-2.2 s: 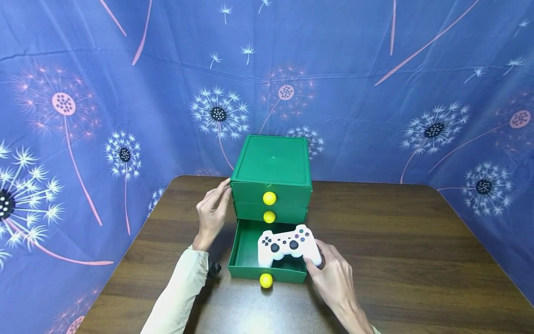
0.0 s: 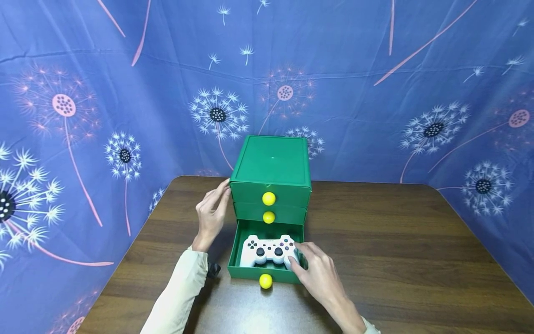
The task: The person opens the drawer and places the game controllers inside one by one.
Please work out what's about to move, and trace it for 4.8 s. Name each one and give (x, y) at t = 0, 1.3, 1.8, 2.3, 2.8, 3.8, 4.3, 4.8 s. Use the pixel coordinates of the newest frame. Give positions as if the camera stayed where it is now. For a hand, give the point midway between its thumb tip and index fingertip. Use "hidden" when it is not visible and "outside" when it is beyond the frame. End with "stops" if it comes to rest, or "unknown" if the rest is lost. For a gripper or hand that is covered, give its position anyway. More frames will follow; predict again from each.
white game controller: (270, 250) (270, 250) (270, 250) (270, 250) (270, 246) (270, 242) (271, 241) (271, 237)
green drawer with yellow knob: (267, 261) (267, 260) (267, 260) (267, 259) (267, 256) (268, 252) (268, 251) (269, 247)
right hand: (297, 254) (268, 291) (267, 288) (264, 289) (266, 282) (267, 277) (268, 275) (268, 270)

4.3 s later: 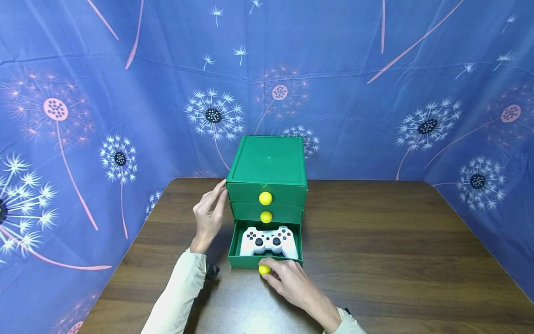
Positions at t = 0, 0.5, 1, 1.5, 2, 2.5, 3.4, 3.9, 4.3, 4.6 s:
white game controller: (268, 240) (268, 237) (269, 234) (269, 232) (269, 229) (269, 227) (269, 226) (270, 224) hidden hidden
green drawer with yellow knob: (265, 250) (266, 247) (267, 244) (267, 242) (267, 239) (267, 235) (267, 232) stops
right hand: (265, 274) (266, 270) (266, 266) (266, 263) (266, 257) (266, 253) (267, 247) (267, 243) stops

